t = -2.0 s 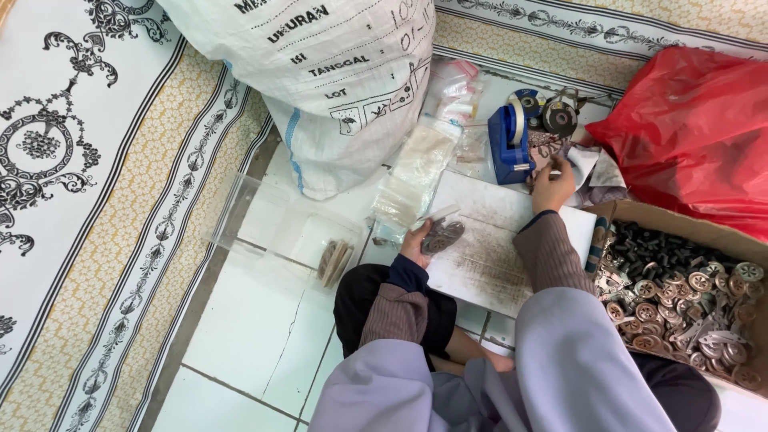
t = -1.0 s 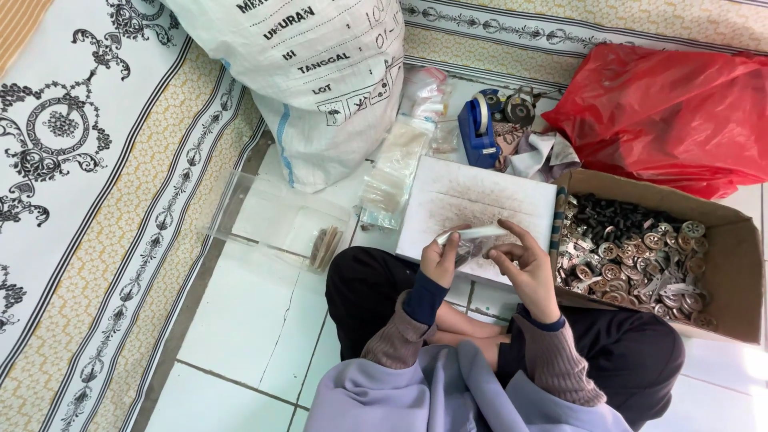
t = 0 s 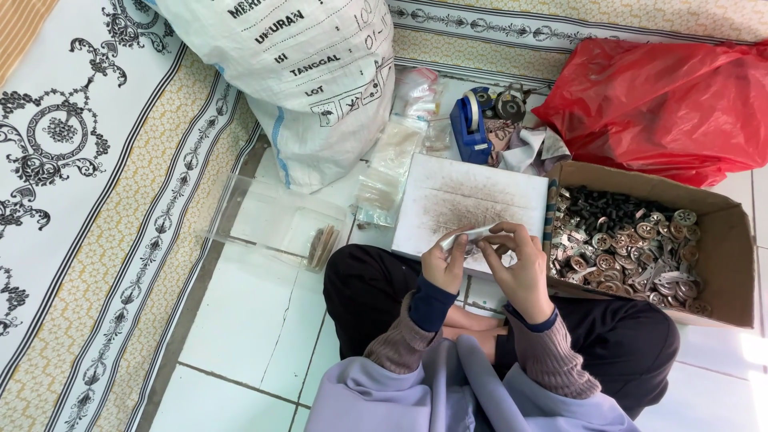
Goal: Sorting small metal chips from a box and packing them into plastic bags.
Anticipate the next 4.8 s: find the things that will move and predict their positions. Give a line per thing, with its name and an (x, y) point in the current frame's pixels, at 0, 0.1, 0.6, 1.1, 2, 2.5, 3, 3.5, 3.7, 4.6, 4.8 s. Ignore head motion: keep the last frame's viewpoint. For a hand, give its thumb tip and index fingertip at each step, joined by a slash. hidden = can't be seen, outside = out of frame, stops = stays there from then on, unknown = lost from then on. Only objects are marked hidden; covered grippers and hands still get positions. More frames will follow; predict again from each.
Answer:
small clear plastic bag of metal chips: (470, 241) (471, 241) (476, 241) (479, 249) (482, 253) (481, 250) (449, 255) (375, 246) (337, 225) (316, 231) (316, 232)
left hand: (463, 236)/(472, 227) (465, 237)/(473, 228) (462, 239)/(473, 231) (467, 239)/(476, 236) (493, 265)/(473, 229) (481, 257)/(471, 230) (452, 257)/(448, 253) (363, 250)/(367, 246) (324, 234)/(325, 229) (325, 246)/(316, 242) (318, 243)/(314, 241)
right hand: (482, 244)/(493, 234) (481, 242)/(492, 233) (479, 243)/(522, 224) (474, 261)/(494, 219) (494, 244)/(505, 222) (492, 244)/(490, 238) (461, 257)/(458, 249) (392, 238)/(386, 232) (354, 213)/(348, 207) (333, 219)/(326, 210) (335, 219)/(329, 207)

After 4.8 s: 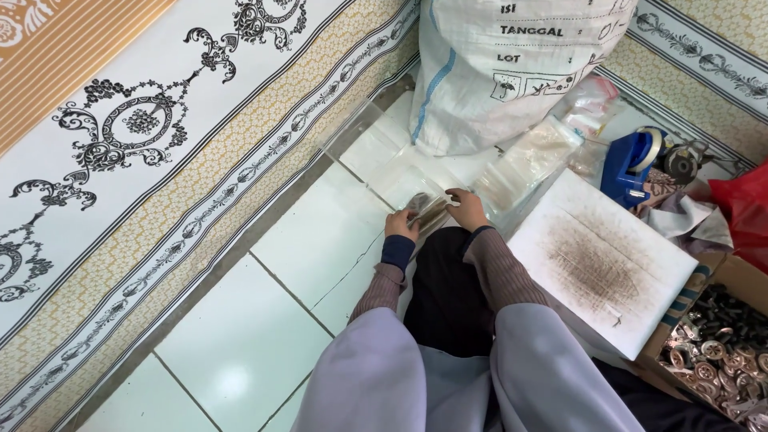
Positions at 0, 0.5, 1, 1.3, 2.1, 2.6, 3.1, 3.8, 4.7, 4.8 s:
left hand: (420, 220)/(417, 216) (430, 231)/(418, 210) (426, 226)/(424, 217) (427, 226)/(420, 215) (425, 228)/(423, 224) (507, 242)/(510, 231) (648, 316)/(657, 303) (660, 369)/(668, 355) (704, 361)/(692, 353) (710, 360)/(701, 357)
right hand: (448, 206)/(447, 191) (446, 219)/(444, 192) (450, 207)/(440, 193) (444, 209)/(441, 197) (446, 201)/(444, 191) (536, 247)/(531, 238) (691, 344)/(690, 333) (673, 374)/(683, 369) (731, 373)/(725, 369) (733, 374)/(728, 370)

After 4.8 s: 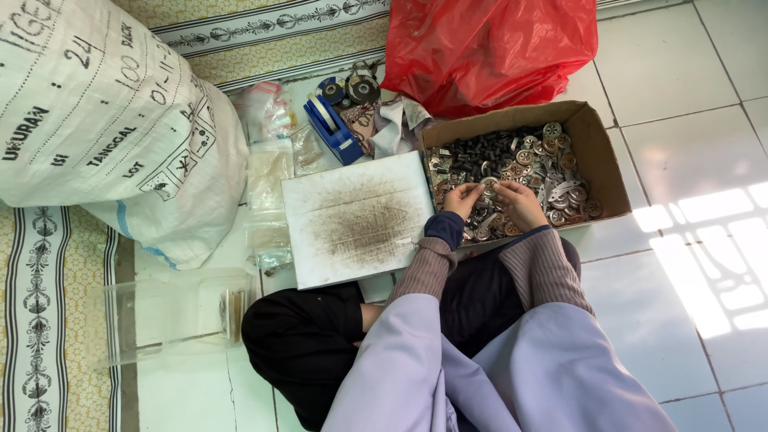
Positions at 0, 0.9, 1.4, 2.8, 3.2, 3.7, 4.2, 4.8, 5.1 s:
round metal chip: (488, 185) (438, 198) (377, 225) stops
round metal chip: hidden hidden hidden (477, 188) (481, 183) (396, 220) (352, 228) stops
left hand: (485, 185)/(484, 187) (439, 206)/(428, 196) (373, 229)/(366, 224) (473, 194)/(466, 177) (477, 192)/(473, 178) (391, 228)/(385, 216) (345, 234)/(333, 224) (471, 203)/(464, 186) (490, 217)/(490, 204)
right hand: (495, 185)/(493, 184) (443, 202)/(442, 195) (379, 232)/(376, 224) (487, 183)/(489, 184) (484, 187)/(487, 181) (400, 224)/(402, 215) (355, 230)/(358, 213) (476, 187)/(477, 180) (500, 202)/(503, 195)

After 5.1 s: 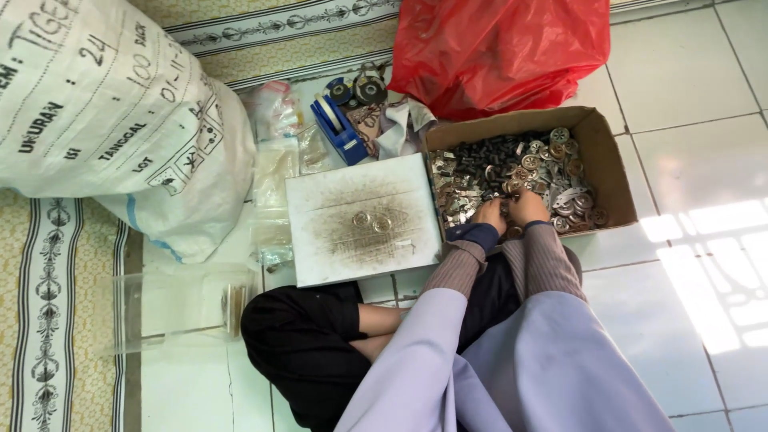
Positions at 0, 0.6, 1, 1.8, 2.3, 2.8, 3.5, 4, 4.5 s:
round metal chip: hidden (489, 186) (492, 186) (368, 244) stops
left hand: (500, 216)/(501, 203) (488, 194)/(484, 183) (484, 190)/(482, 182) (361, 252)/(366, 246) (374, 242)/(378, 234) (514, 209)/(508, 187) (503, 208)/(498, 194) (500, 193)/(495, 191) (501, 188)/(498, 191)
right hand: (511, 201)/(515, 194) (494, 186)/(500, 184) (498, 187)/(497, 185) (373, 252)/(368, 255) (402, 233)/(390, 225) (525, 206)/(531, 203) (510, 199)/(512, 196) (512, 194)/(512, 186) (501, 200)/(512, 184)

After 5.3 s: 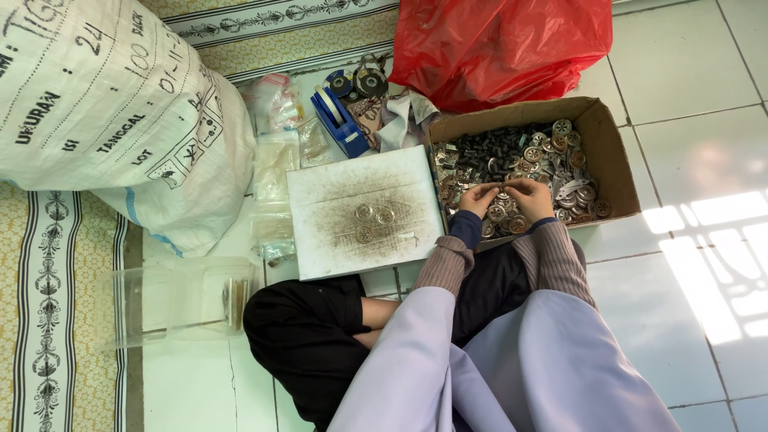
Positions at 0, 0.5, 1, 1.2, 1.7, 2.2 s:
round metal chip: (500, 185) (482, 206) (382, 244) (380, 245) (376, 234) (376, 234)
left hand: (499, 189)/(498, 183) (477, 210)/(474, 205) (378, 256)/(384, 248) (375, 258)/(381, 248) (450, 202)/(452, 187) (478, 205)/(480, 199)
right hand: (507, 190)/(506, 184) (485, 207)/(485, 201) (390, 249)/(382, 250) (394, 251)/(382, 249) (506, 185)/(506, 176) (491, 208)/(490, 198)

